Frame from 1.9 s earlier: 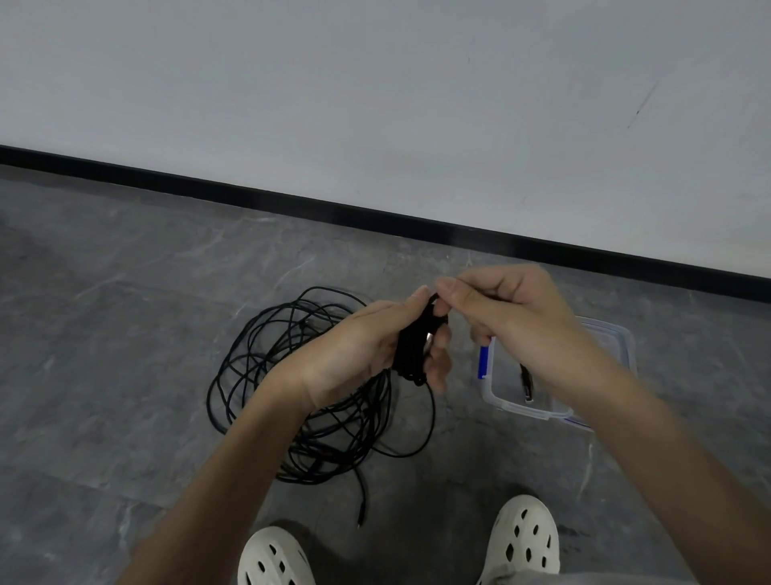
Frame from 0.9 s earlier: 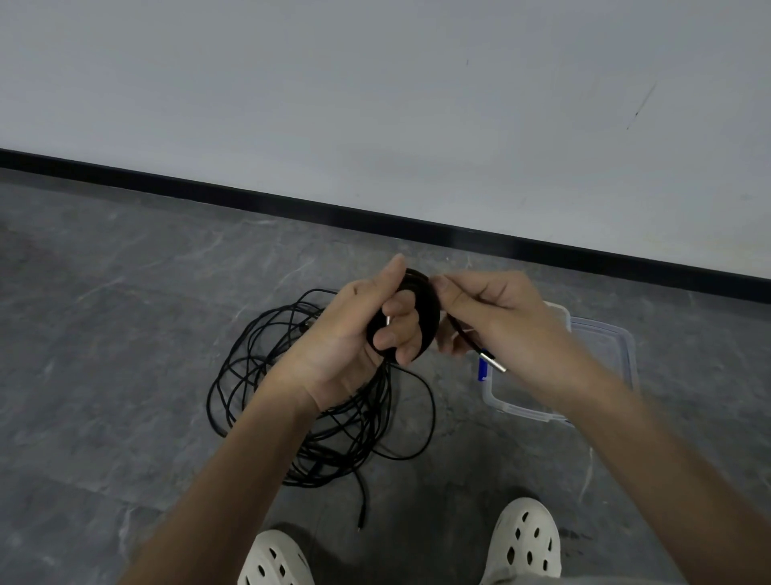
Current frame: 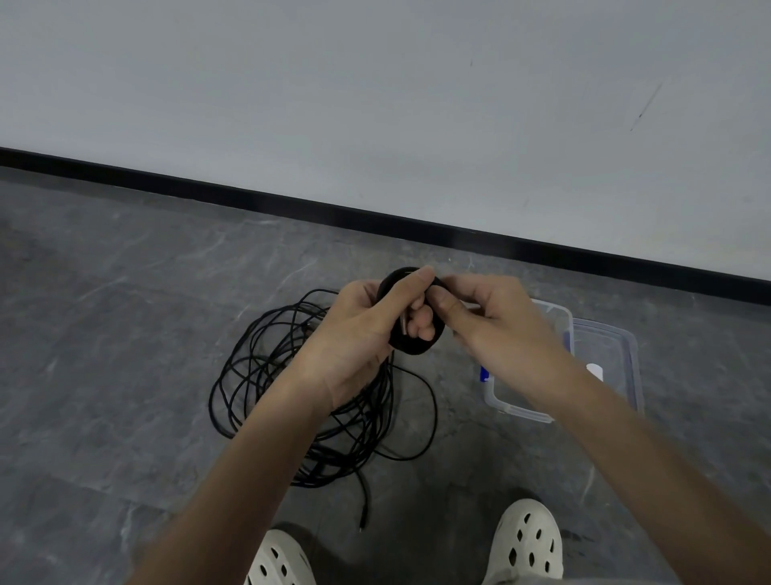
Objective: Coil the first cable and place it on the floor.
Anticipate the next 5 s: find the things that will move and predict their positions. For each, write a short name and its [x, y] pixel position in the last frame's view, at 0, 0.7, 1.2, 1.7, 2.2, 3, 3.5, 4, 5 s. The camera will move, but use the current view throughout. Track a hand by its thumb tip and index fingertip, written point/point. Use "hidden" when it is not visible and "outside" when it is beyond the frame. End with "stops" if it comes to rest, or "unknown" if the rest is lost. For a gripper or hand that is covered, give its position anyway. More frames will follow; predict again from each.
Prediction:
small coiled black cable with metal plugs: [411, 310] [422, 311] [428, 312] [430, 315] [423, 295] [409, 289] [418, 302] [429, 312] [419, 312]
left hand: [432, 275]/[422, 315] [419, 270]/[417, 308] [427, 277]/[439, 310] [430, 294]/[446, 307] [425, 265]/[439, 309] [389, 248]/[398, 297] [404, 260]/[412, 304] [418, 270]/[416, 318] [404, 276]/[413, 299]
right hand: [430, 286]/[409, 310] [431, 284]/[411, 294] [437, 284]/[416, 301] [442, 288]/[420, 297] [452, 268]/[422, 289] [451, 299]/[438, 291] [458, 294]/[442, 287] [448, 285]/[452, 273] [436, 295]/[432, 289]

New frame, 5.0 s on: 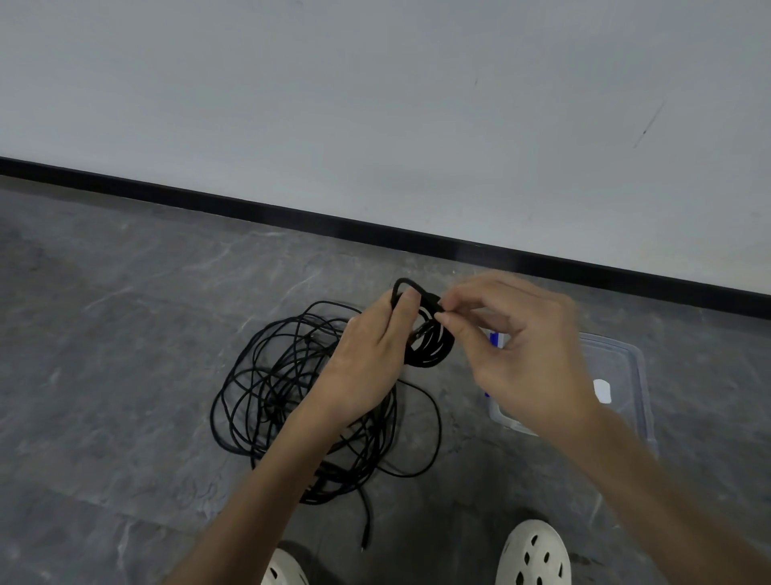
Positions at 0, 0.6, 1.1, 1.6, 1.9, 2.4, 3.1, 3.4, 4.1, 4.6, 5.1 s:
small coiled black cable with metal plugs: [425, 328] [407, 332] [409, 339] [408, 325] [415, 328] [419, 330] [423, 319] [414, 312] [415, 316] [429, 342] [405, 321]
left hand: [410, 291]/[419, 314] [397, 298]/[390, 310] [398, 301]/[394, 322] [401, 293]/[399, 332] [408, 295]/[409, 333] [410, 301]/[408, 339] [411, 281]/[432, 326] [402, 272]/[414, 324] [402, 278]/[415, 316] [430, 321]/[431, 346] [392, 281]/[395, 329]
right hand: [443, 311]/[439, 306] [431, 334]/[431, 338] [437, 352]/[429, 348] [425, 349]/[419, 347] [421, 343]/[408, 341] [437, 338]/[434, 342] [446, 303]/[413, 318] [440, 351]/[406, 340] [461, 325]/[468, 324] [495, 307]/[498, 308] [503, 271]/[510, 275]

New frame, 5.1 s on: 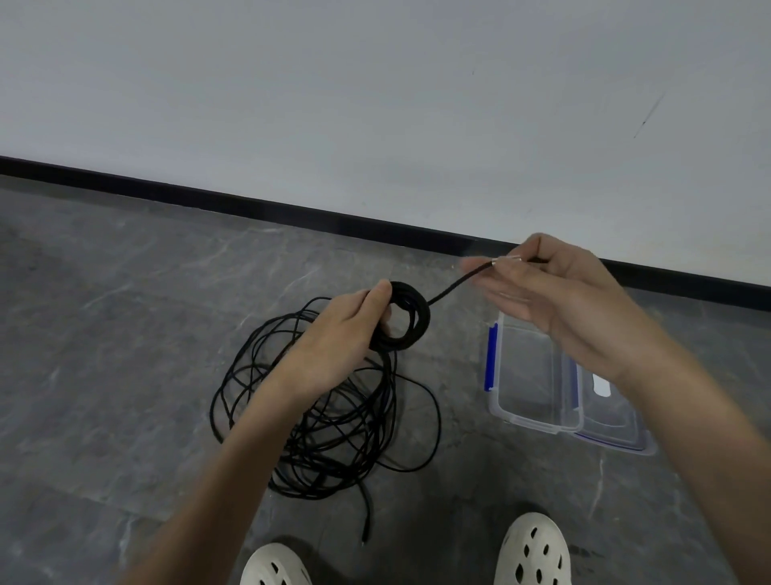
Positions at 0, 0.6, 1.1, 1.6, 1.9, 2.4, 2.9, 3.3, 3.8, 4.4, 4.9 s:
small coiled black cable with metal plugs: [401, 315] [417, 319] [415, 330] [408, 319] [410, 304] [414, 314] [413, 304] [413, 306] [405, 303] [396, 297] [375, 286]
left hand: [388, 275]/[392, 324] [419, 286]/[401, 337] [403, 282]/[390, 337] [420, 282]/[422, 334] [417, 297]/[421, 319] [420, 301]/[434, 308] [405, 262]/[430, 300] [399, 248]/[401, 316] [408, 280]/[412, 304] [403, 282]/[391, 311] [376, 269]/[380, 284]
right hand: [499, 263]/[506, 268] [547, 212]/[541, 237] [437, 301]/[421, 284] [420, 327]/[404, 322] [430, 294]/[458, 264] [430, 336]/[401, 311] [427, 333]/[400, 321] [428, 344]/[411, 342] [427, 339]/[403, 333] [426, 326]/[403, 333] [415, 328]/[395, 353]

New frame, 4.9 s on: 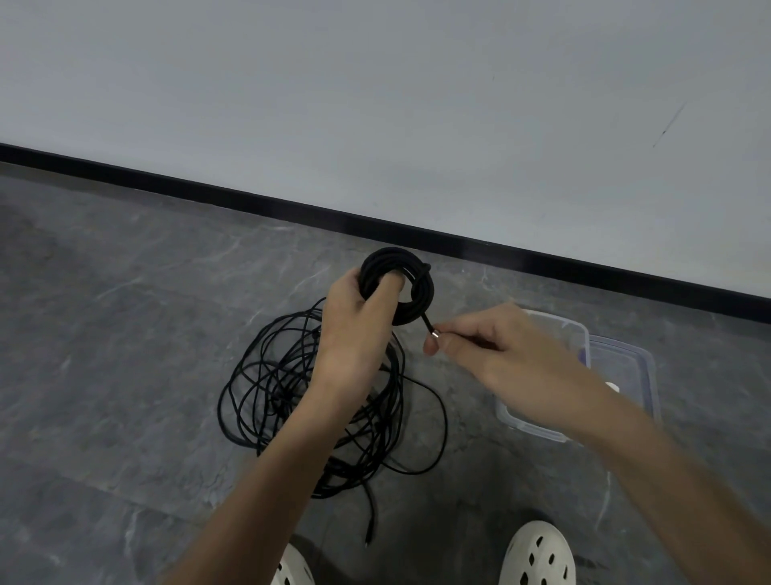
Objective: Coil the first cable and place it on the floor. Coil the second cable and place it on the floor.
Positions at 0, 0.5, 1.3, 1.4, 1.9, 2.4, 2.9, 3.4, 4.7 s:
small coiled black cable with metal plugs: [396, 286] [383, 285] [446, 296] [452, 299] [496, 300] [530, 408] [515, 458] [517, 454] [516, 450]
left hand: [398, 270]/[399, 285] [383, 273]/[387, 282] [451, 276]/[452, 292] [462, 287]/[455, 305] [482, 308]/[493, 312] [525, 407]/[519, 419] [512, 460]/[502, 462] [515, 458]/[492, 450] [438, 421]/[434, 415]
right hand: [436, 329]/[416, 354] [421, 346]/[399, 369] [454, 302]/[444, 300] [462, 306]/[455, 299] [502, 309]/[506, 298] [542, 414]/[546, 416] [517, 471]/[520, 463] [526, 462]/[534, 460] [457, 412]/[463, 416]

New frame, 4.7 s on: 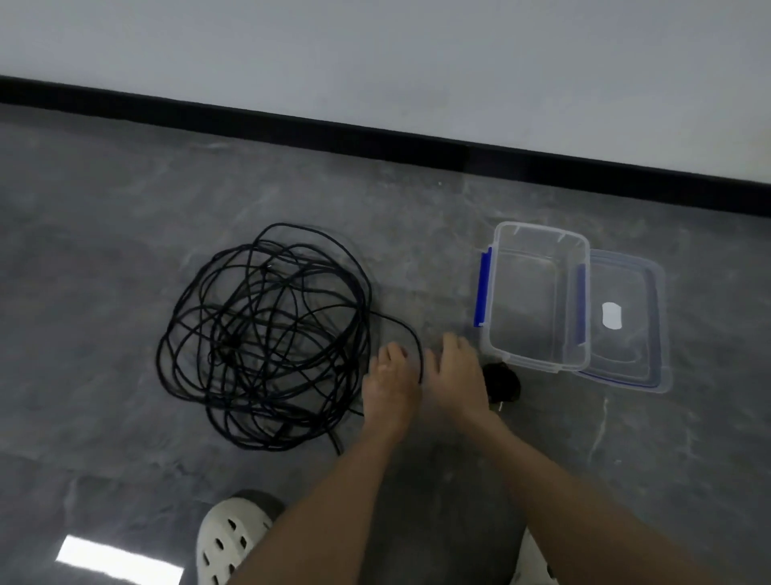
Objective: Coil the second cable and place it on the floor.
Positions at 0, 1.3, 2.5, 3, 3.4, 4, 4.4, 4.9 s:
long loose black cable: [267, 343] [262, 338] [254, 351] [303, 157] [279, 213] [499, 263] [381, 93] [381, 149]
left hand: [407, 360]/[403, 353] [270, 359]/[259, 321] [214, 222]/[231, 240] [71, 54]/[83, 47] [123, 67]/[135, 72] [444, 359]/[456, 356] [290, 195]/[200, 7] [249, 117]/[286, 157]
right hand: [428, 347]/[436, 351] [302, 347]/[297, 347] [306, 315]/[292, 263] [281, 246]/[269, 253] [292, 341]/[258, 346] [443, 89]/[395, 160] [442, 14]/[388, 162] [455, 188]/[390, 139]

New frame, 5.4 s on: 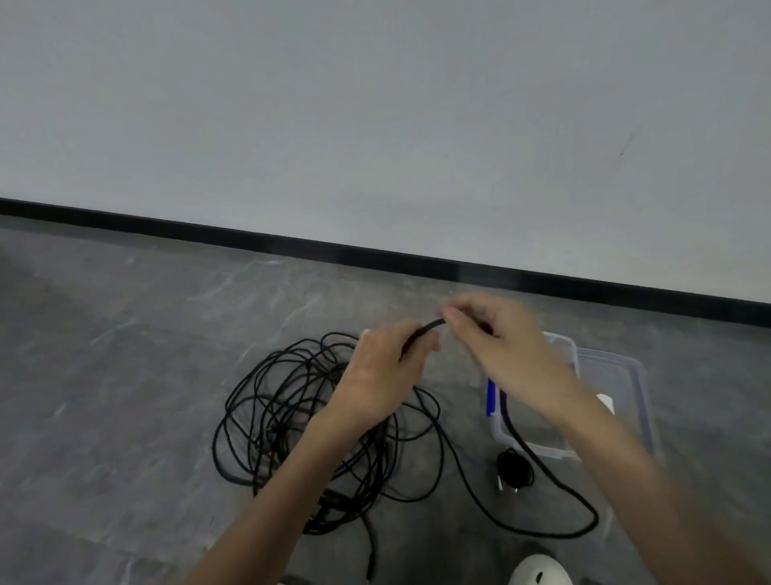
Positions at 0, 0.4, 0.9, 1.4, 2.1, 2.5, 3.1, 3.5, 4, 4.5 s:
long loose black cable: [438, 322] [504, 286] [475, 272] [476, 253] [383, 349] [396, 359] [427, 376] [429, 378] [426, 366] [390, 320]
left hand: [433, 330]/[438, 351] [448, 354]/[452, 375] [441, 296]/[478, 327] [444, 320]/[473, 337] [365, 272]/[402, 274] [388, 303]/[403, 315] [457, 327]/[442, 390] [452, 337]/[458, 381] [451, 329]/[461, 367] [403, 284]/[400, 313]
right hand: [440, 308]/[428, 306] [577, 249]/[552, 248] [470, 317]/[483, 279] [501, 267]/[497, 298] [390, 383]/[408, 405] [420, 371]/[400, 383] [452, 330]/[444, 341] [446, 328]/[438, 326] [448, 315]/[444, 330] [406, 349]/[403, 364]

